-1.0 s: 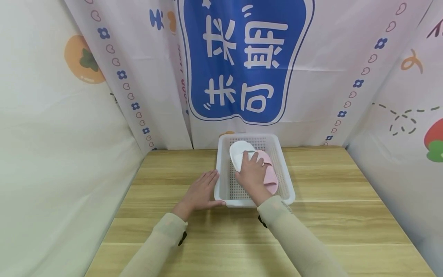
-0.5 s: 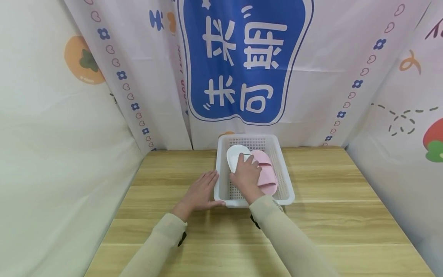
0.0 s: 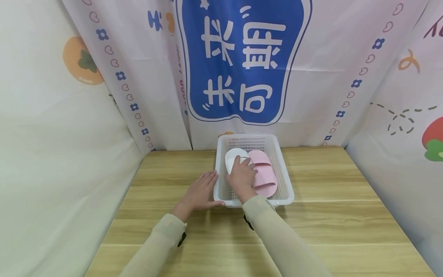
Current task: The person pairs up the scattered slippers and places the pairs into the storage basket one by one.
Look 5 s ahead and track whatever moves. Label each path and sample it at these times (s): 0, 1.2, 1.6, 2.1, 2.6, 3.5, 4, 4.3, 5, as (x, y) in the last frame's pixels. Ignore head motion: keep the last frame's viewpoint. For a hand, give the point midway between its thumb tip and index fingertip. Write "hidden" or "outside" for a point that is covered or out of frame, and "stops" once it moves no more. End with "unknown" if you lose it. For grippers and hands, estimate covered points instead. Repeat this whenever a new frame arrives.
right hand: (228, 165) (225, 169) (225, 168) (224, 168) (223, 169) (224, 170) (224, 172) stops

